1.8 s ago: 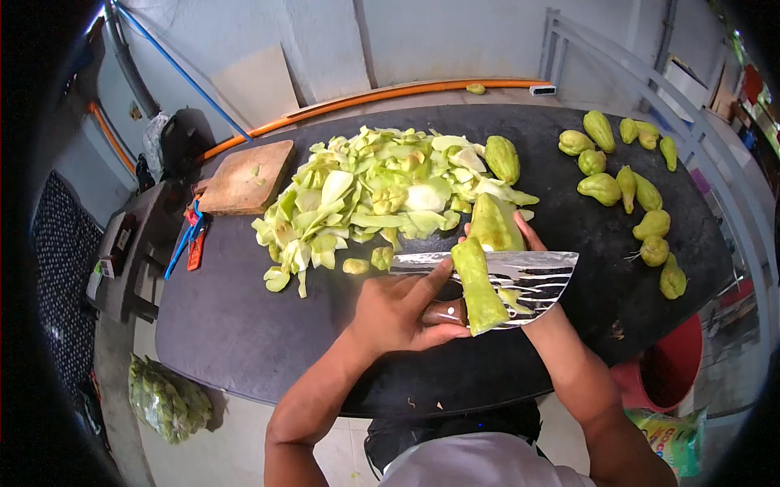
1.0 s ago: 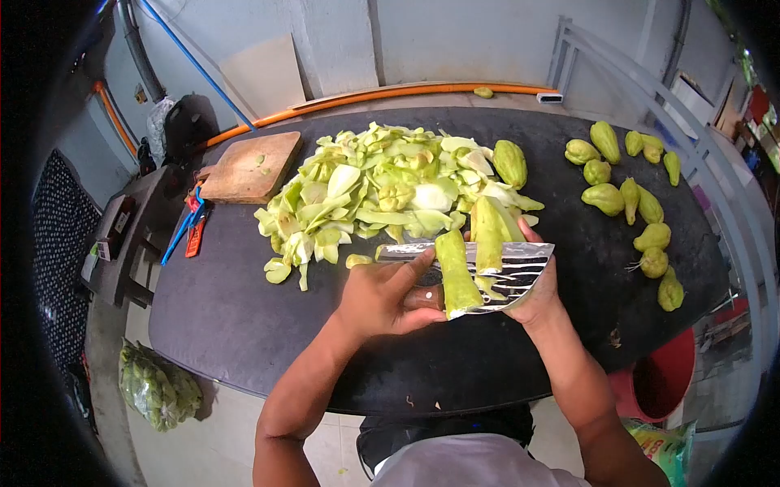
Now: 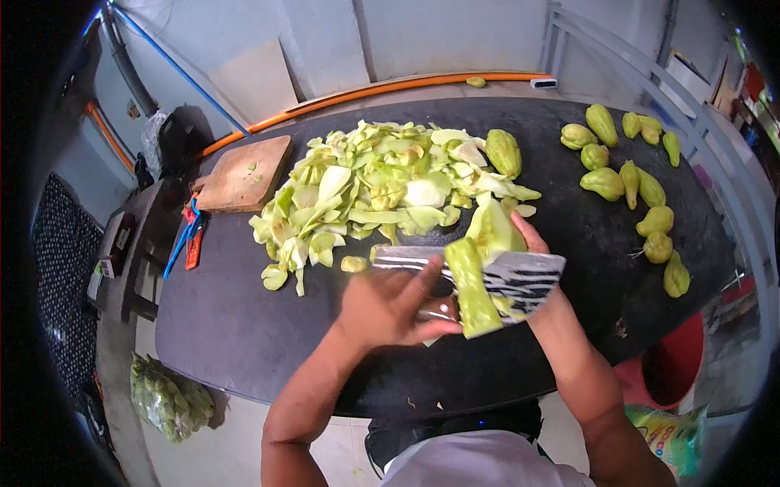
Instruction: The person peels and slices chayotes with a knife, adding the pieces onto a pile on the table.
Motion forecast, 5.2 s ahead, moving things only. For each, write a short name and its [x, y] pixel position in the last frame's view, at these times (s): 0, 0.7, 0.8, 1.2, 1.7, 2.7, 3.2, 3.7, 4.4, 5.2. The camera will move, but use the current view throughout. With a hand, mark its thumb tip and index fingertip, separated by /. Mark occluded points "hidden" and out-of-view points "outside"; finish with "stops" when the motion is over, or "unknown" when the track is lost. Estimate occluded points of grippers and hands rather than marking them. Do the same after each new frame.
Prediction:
striped cleaver with wooden handle: [490, 281] [453, 257] [481, 286] [399, 202] [511, 287] [478, 273] [408, 206] [512, 295] [506, 306] [463, 270]
chayote: [495, 236] [495, 259] [489, 235] [490, 251] [500, 231] [483, 233] [491, 250] [503, 238] [494, 239] [483, 239]
left hand: [453, 329]/[439, 255] [422, 315]/[401, 246] [439, 337]/[422, 263] [383, 242]/[360, 226] [472, 343]/[459, 265] [436, 323]/[419, 252] [394, 252]/[367, 227] [480, 347]/[465, 272] [463, 355]/[454, 276] [427, 319]/[411, 251]
right hand: [517, 214]/[483, 209] [513, 216]/[478, 212] [511, 215]/[474, 214] [513, 214]/[473, 212] [522, 221]/[490, 217] [506, 223]/[467, 222] [518, 216]/[485, 215] [541, 217]/[493, 212] [520, 218]/[479, 216] [506, 217]/[464, 219]

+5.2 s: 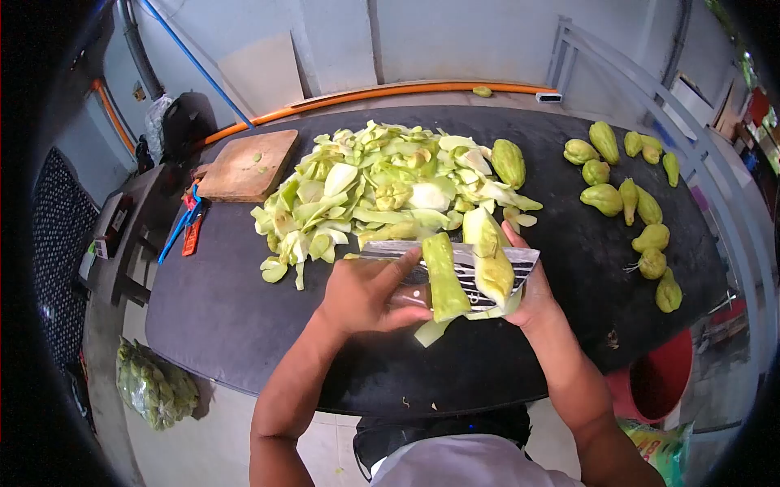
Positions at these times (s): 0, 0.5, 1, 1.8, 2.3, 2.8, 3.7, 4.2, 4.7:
striped cleaver with wooden handle: [467, 273] [451, 248] [462, 264] [449, 226] [520, 296] [436, 243] [493, 285] [480, 265] [443, 239]
chayote: [487, 243] [491, 271] [489, 269] [506, 252] [515, 243] [522, 245] [508, 234] [507, 241] [498, 259]
left hand: [429, 319]/[417, 251] [420, 289]/[400, 243] [429, 309]/[412, 248] [424, 276]/[399, 243] [487, 342]/[477, 267] [418, 281]/[396, 234] [450, 331]/[441, 261] [447, 311]/[431, 252] [423, 276]/[401, 235]
right hand: [511, 224]/[470, 223] [514, 223]/[483, 222] [510, 227]/[481, 226] [531, 225]/[496, 221] [546, 227]/[514, 219] [554, 216]/[522, 210] [534, 215]/[500, 209] [530, 213]/[498, 206] [522, 225]/[484, 221]

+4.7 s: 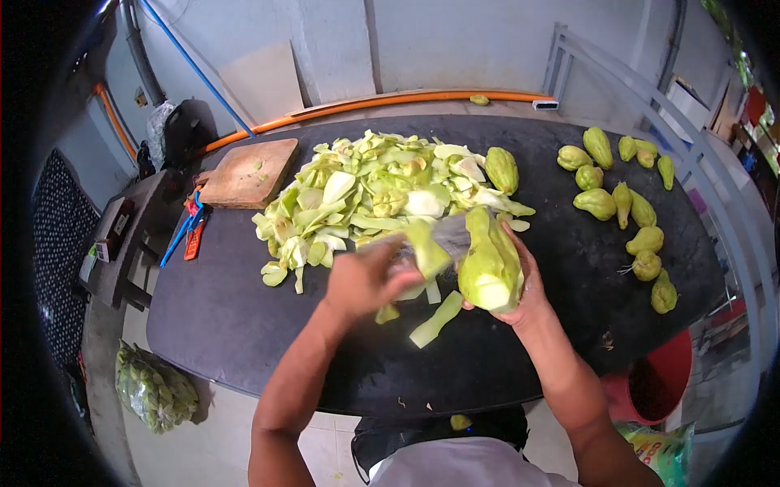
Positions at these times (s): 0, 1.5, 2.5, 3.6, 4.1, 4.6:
striped cleaver with wooden handle: [436, 243] [501, 301] [490, 298] [386, 214] [477, 262] [513, 305]
chayote: [490, 262] [492, 239] [489, 242] [484, 258] [507, 225] [502, 250]
left hand: [417, 278]/[397, 240] [463, 344]/[460, 271] [457, 339]/[449, 270] [369, 246]/[348, 222] [451, 314]/[425, 253] [483, 349]/[476, 278]
right hand: [513, 229]/[475, 226] [520, 224]/[482, 220] [513, 222]/[476, 227] [514, 224]/[472, 227] [529, 237]/[503, 222] [542, 238]/[496, 232]

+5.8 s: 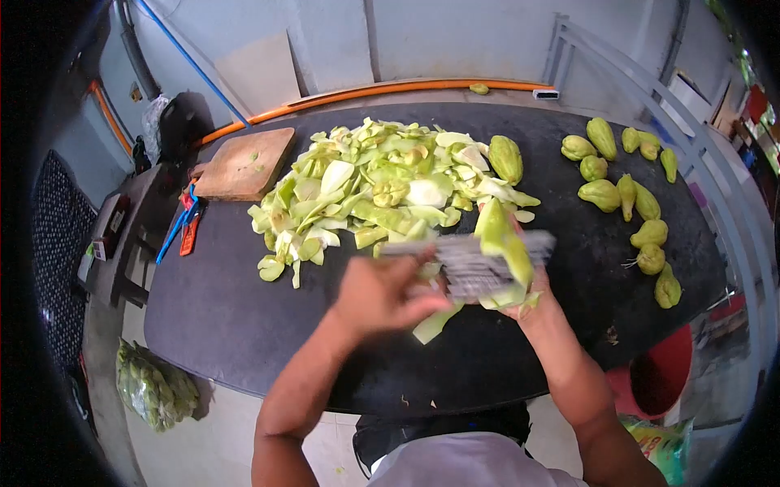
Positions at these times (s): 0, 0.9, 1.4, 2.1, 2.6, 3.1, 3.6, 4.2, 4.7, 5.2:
striped cleaver with wooden handle: [480, 265] [509, 299] [484, 282] [428, 231] [417, 188] [470, 222] [475, 228] [457, 227] [467, 224] [472, 225]
chayote: [500, 237] [498, 239] [490, 232] [490, 260] [498, 220] [513, 228] [519, 230] [518, 228] [528, 227] [520, 230]
left hand: [445, 310]/[429, 252] [478, 344]/[472, 270] [449, 326]/[436, 258] [419, 268]/[394, 226] [406, 228]/[400, 232] [452, 284]/[450, 285] [452, 289]/[448, 289] [444, 284]/[447, 286] [453, 285]/[454, 288] [459, 283]/[456, 285]
right hand: [513, 219]/[483, 210] [521, 214]/[493, 217] [516, 219]/[478, 220] [507, 223]/[474, 233] [533, 184]/[506, 184] [545, 199]/[526, 195] [557, 196]/[540, 197] [559, 196]/[539, 193] [570, 189]/[549, 191] [566, 197]/[544, 192]

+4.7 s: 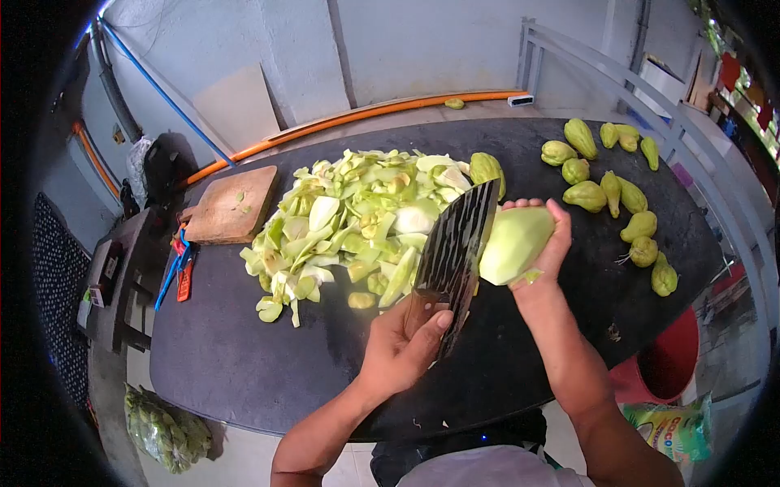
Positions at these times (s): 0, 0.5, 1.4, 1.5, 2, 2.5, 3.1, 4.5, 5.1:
striped cleaver with wooden handle: [455, 252] [460, 251] [429, 247] [429, 245] [434, 243] [468, 284] [474, 297] [446, 256] [446, 262]
chayote: [516, 243] [508, 247] [468, 246] [466, 243] [463, 245] [465, 247] [457, 245] [505, 238] [503, 247]
left hand: [448, 313]/[449, 314] [453, 309]/[451, 310] [434, 298]/[429, 308] [437, 292]/[433, 302] [445, 300]/[441, 307] [461, 316]/[458, 318] [470, 318]/[467, 326] [444, 298]/[440, 317] [448, 311]/[439, 326]
right hand: [553, 200]/[533, 206] [550, 209]/[527, 207] [483, 250]/[463, 221] [482, 246]/[463, 221] [482, 245]/[464, 218] [484, 243]/[468, 221] [488, 226]/[456, 218] [515, 213]/[503, 192] [511, 215]/[495, 190]

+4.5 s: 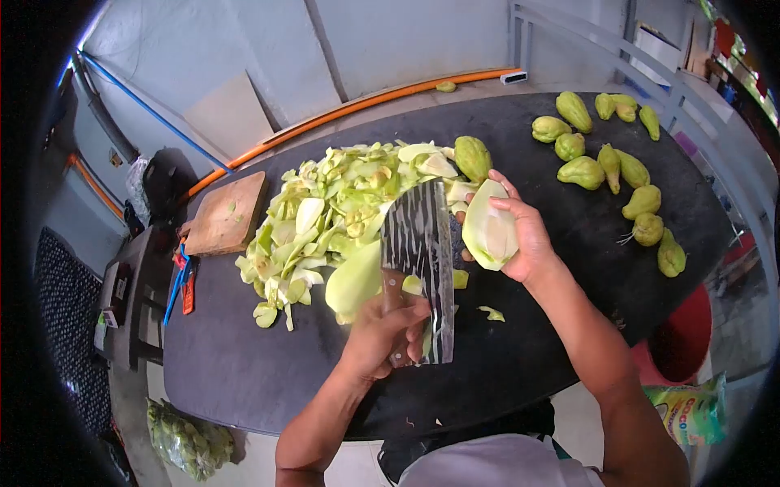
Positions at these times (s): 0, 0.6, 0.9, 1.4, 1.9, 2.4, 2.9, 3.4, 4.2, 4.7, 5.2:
striped cleaver with wooden handle: [420, 253] [423, 259] [433, 265] [426, 263] [433, 257] [442, 262] [454, 265] [397, 240] [428, 261] [416, 256] [419, 260]
chayote: [490, 226] [485, 238] [483, 247] [478, 249] [474, 262] [481, 258] [459, 287] [489, 228] [485, 232] [474, 243] [470, 248]
left hand: [421, 298]/[419, 317] [428, 311]/[420, 326] [437, 313]/[421, 331] [432, 312]/[413, 328] [444, 316]/[439, 321] [446, 326]/[436, 332] [454, 329]/[447, 335] [402, 297]/[392, 302] [418, 304]/[414, 321] [409, 308]/[410, 315] [419, 307]/[416, 324]
right hand: [497, 200]/[485, 178] [490, 203]/[474, 177] [492, 192]/[470, 184] [500, 193]/[460, 187] [490, 208]/[468, 196] [494, 205]/[481, 189] [469, 226]/[482, 191] [497, 188]/[495, 174] [502, 185]/[473, 179] [493, 194]/[457, 191] [458, 227]/[444, 205]

